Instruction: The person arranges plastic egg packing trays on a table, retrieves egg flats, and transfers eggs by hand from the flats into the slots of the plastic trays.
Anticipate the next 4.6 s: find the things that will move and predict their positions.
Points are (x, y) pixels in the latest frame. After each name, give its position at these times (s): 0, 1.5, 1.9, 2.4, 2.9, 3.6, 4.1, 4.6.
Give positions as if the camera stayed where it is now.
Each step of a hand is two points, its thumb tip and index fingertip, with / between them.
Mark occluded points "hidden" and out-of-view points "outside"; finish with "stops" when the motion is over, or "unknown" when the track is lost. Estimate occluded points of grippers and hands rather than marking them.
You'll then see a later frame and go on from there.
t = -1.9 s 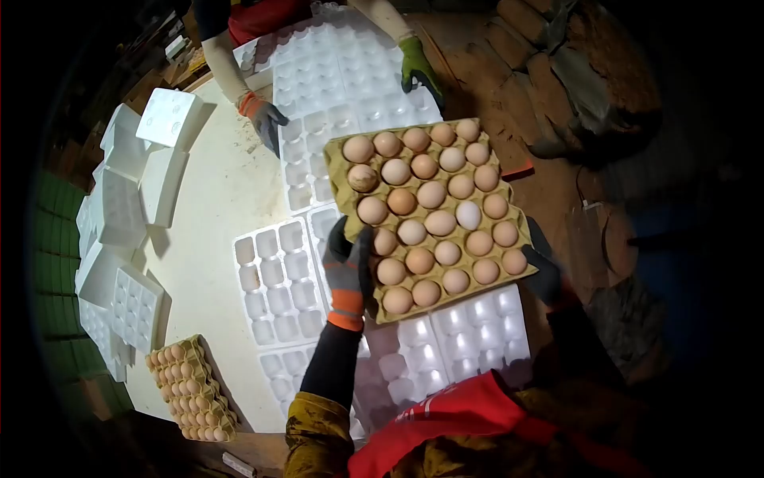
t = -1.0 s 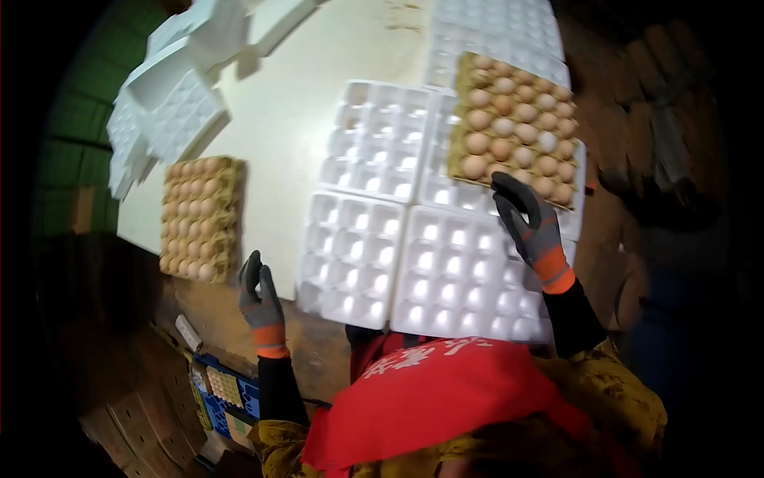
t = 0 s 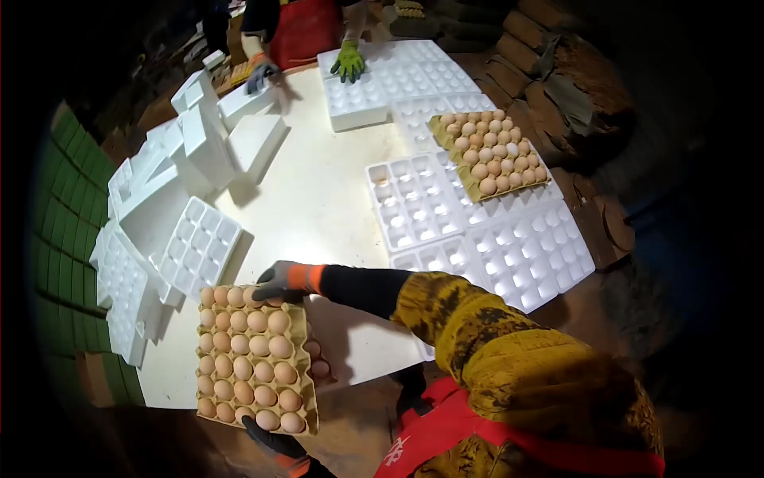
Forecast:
cardboard flat of eggs: (253, 356) (433, 96) (434, 80) stops
cardboard flat of eggs: (318, 361) (318, 361) (318, 361) (296, 342) (546, 249) stops
left hand: (250, 419)/(243, 405) (408, 119)/(396, 114) (223, 377)/(209, 379) (230, 383)/(242, 376) (515, 293)/(494, 282) (456, 319)/(436, 293) (358, 331)/(342, 299) (154, 311)/(144, 300)
right hand: (254, 297)/(264, 297) (472, 70)/(468, 66) (337, 323)/(338, 307) (331, 331)/(336, 308) (596, 250)/(593, 234) (506, 315)/(492, 286) (361, 321)/(345, 290) (193, 299)/(180, 262)

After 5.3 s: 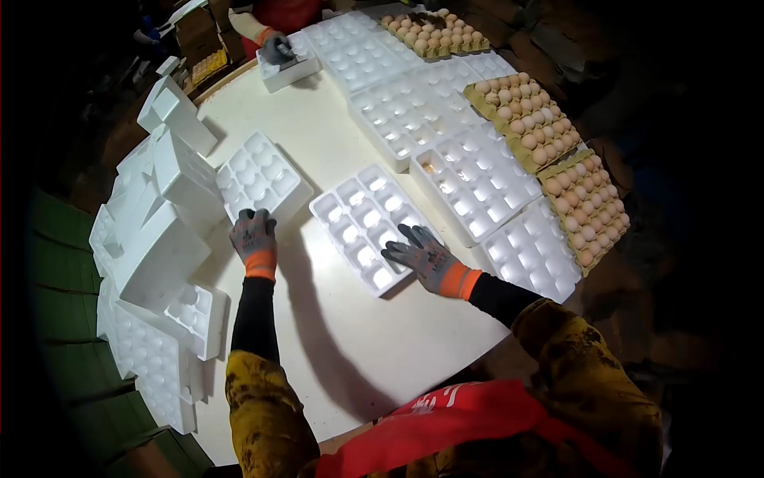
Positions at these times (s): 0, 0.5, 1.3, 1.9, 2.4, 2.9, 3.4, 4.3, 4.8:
white plastic egg tray: (372, 227) (346, 151) stops
white plastic egg tray: (260, 179) (383, 313) (415, 227) stops
white plastic egg tray: hidden (218, 185) (266, 230) (245, 274) (457, 383) (481, 312) stops
white plastic egg tray: hidden hidden (166, 316) (175, 300) (231, 370) (309, 380) (281, 204) (277, 192) (277, 192)
white plastic egg tray: hidden hidden hidden (158, 390) (158, 390) (158, 390) (180, 404) (336, 347) (328, 288)
left hand: (270, 222)/(264, 217) (397, 383)/(398, 370) (217, 341)/(168, 348) (219, 341)/(205, 333) (289, 416)/(271, 404) (332, 427)/(327, 414) (233, 412)/(195, 405) (210, 419)/(184, 415) (239, 395)/(197, 384)
right hand: (422, 263)/(385, 251) (377, 181)/(349, 160) (290, 229)/(309, 170) (256, 318)/(273, 280) (438, 461)/(440, 444) (351, 434)/(336, 404) (290, 247)/(270, 236) (356, 419)/(361, 403) (311, 355)/(313, 321)

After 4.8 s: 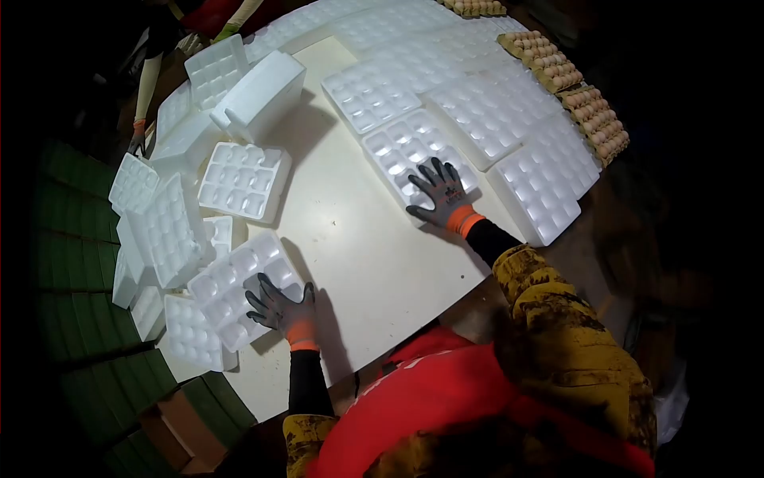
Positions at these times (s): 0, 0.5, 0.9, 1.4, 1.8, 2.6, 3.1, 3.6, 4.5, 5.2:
white plastic egg tray: (418, 158) (425, 141) stops
white plastic egg tray: (245, 290) (300, 296) (290, 298) (310, 302) (373, 278) (477, 229) stops
white plastic egg tray: (263, 96) (258, 99) (279, 142) (489, 235) (530, 189) stops
white plastic egg tray: (243, 182) (243, 182) (243, 182) (243, 182) (243, 182) (290, 121) (301, 123) (277, 144) (277, 144) (311, 131)
white plastic egg tray: (217, 239) (217, 239) (217, 239) (217, 239) (217, 239) (262, 207) (347, 228) (361, 191) (367, 212) (367, 212)
white plastic egg tray: hidden hidden hidden hidden hidden (212, 246) (212, 246) (269, 296) (412, 334) (433, 320)
white plastic egg tray: (199, 332) (199, 332) (199, 332) (199, 332) (199, 332) (199, 332) (199, 332) (199, 332) (283, 319) (289, 312)
left hand: (310, 286)/(257, 274) (350, 351)/(334, 322) (331, 343)/(324, 331) (341, 345)/(336, 334) (382, 336)/(379, 312) (301, 236)/(295, 217) (383, 269)/(381, 252) (295, 306)/(264, 289) (305, 357)/(278, 334) (302, 160)/(288, 146)
right hand: (411, 209)/(413, 176) (290, 131)/(271, 95) (336, 148)/(328, 136) (519, 282)/(510, 274) (410, 351)/(390, 309) (307, 157)/(297, 109) (316, 152)/(305, 122) (368, 209)/(350, 179) (460, 354)/(430, 351) (478, 331)/(455, 331)

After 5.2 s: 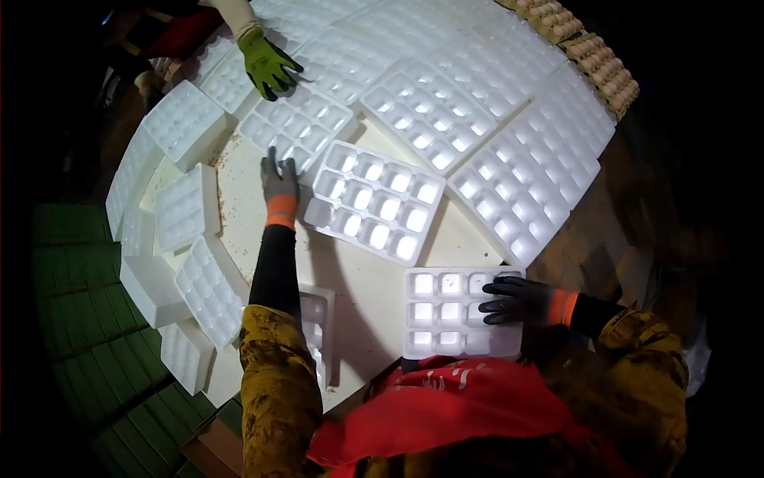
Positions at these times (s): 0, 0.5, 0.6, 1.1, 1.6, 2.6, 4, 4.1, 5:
white plastic egg tray: (507, 203) (507, 203) (507, 203) (507, 203) (497, 185) (496, 193) stops
white plastic egg tray: (375, 201) (374, 180) (365, 163) (355, 168) stops
white plastic egg tray: (463, 313) (457, 309) (460, 300) (437, 250) (442, 249) (442, 249) (442, 249) (442, 249) (434, 260)
white plastic egg tray: (310, 335) (310, 335) (310, 335) (331, 351) (323, 327) (302, 302) (226, 177) stops
white plastic egg tray: hidden (172, 286) (172, 286) (172, 286) (172, 286) (172, 286) (248, 306) (287, 272) (287, 236)
broken white plastic egg tray: (212, 290) (212, 290) (212, 290) (212, 290) (212, 290) (239, 317) (270, 356) (271, 356) (359, 332)
left hand: (290, 159)/(273, 146) (376, 239)/(377, 191) (364, 212)/(366, 169) (332, 318)/(307, 291) (358, 366)/(312, 349) (274, 342)/(242, 339) (314, 390)/(274, 377) (312, 391)/(274, 377) (418, 367)/(377, 349)
right hand: (511, 319)/(487, 322) (504, 320)/(480, 320) (511, 319)/(482, 315) (499, 292)/(461, 276) (553, 192)/(571, 188) (346, 350)/(317, 340) (308, 333)/(286, 326) (334, 306)/(316, 295) (386, 229)/(367, 199)

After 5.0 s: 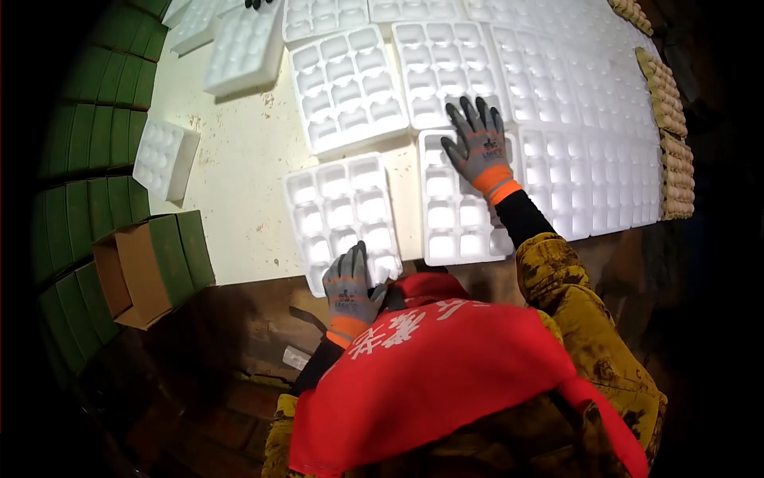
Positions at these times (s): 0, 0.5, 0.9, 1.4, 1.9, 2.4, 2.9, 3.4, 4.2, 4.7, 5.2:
broken white plastic egg tray: (344, 221) (382, 196) (338, 196) (363, 201) (384, 228) (387, 232) (381, 222) (344, 227) (319, 264) (175, 356) (222, 465)
left hand: (382, 287)/(358, 243) (414, 268)/(394, 214) (320, 238)/(320, 213) (401, 274)/(402, 247) (404, 270)/(417, 255) (406, 277)/(407, 247) (408, 267)/(414, 247) (386, 282)/(385, 255) (360, 270)/(288, 224) (163, 293)/(140, 241) (248, 408)/(213, 406)
right hand: (446, 139)/(451, 103) (409, 147)/(407, 102) (392, 145)/(381, 115) (394, 142)/(383, 114) (392, 145)/(388, 114) (392, 144)/(388, 114) (394, 145)/(391, 115) (393, 133)/(389, 109) (394, 141)/(391, 116) (394, 141)/(389, 118) (397, 140)/(391, 126)

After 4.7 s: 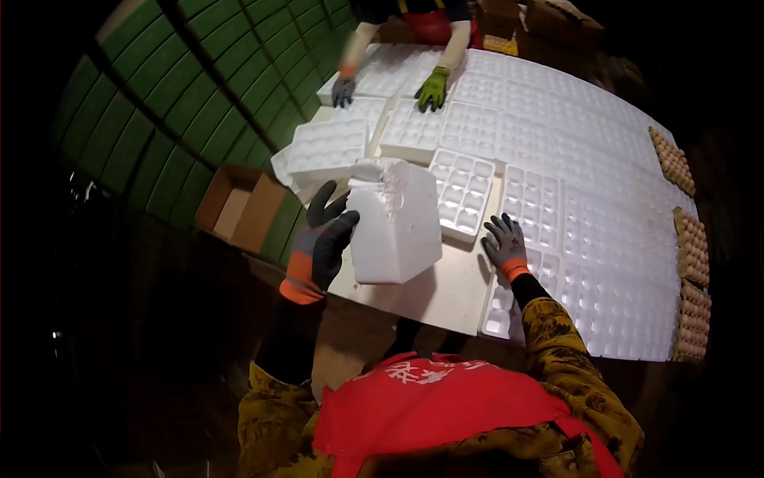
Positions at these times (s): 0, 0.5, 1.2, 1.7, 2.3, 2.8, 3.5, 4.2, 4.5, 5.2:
white plastic egg tray: (460, 191) (460, 191) (460, 191) (460, 191) (460, 191) (458, 190) (483, 194) (483, 194) hidden hidden
broken white plastic egg tray: (395, 221) (276, 336) hidden hidden hidden hidden hidden hidden hidden hidden
white plastic egg tray: (303, 173) (303, 173) (303, 173) (306, 153) (360, 174) (404, 281) (453, 275) (464, 281) (463, 285) hidden
left hand: (347, 215)/(336, 186) (287, 350)/(259, 329) (300, 404)/(291, 400) (316, 182)/(311, 168) (357, 220)/(358, 199) (387, 339)/(399, 328) (435, 333)/(448, 320) (441, 326)/(452, 317) (438, 323)/(458, 311) (475, 440)/(490, 437)
right hand: (485, 240)/(487, 224) (486, 241)/(485, 230) (486, 242)/(486, 231) (487, 238)/(486, 226) (485, 238)/(489, 221) (465, 233)/(465, 209) (526, 313)/(551, 293) (569, 347)/(598, 343) (567, 356)/(589, 362) outside

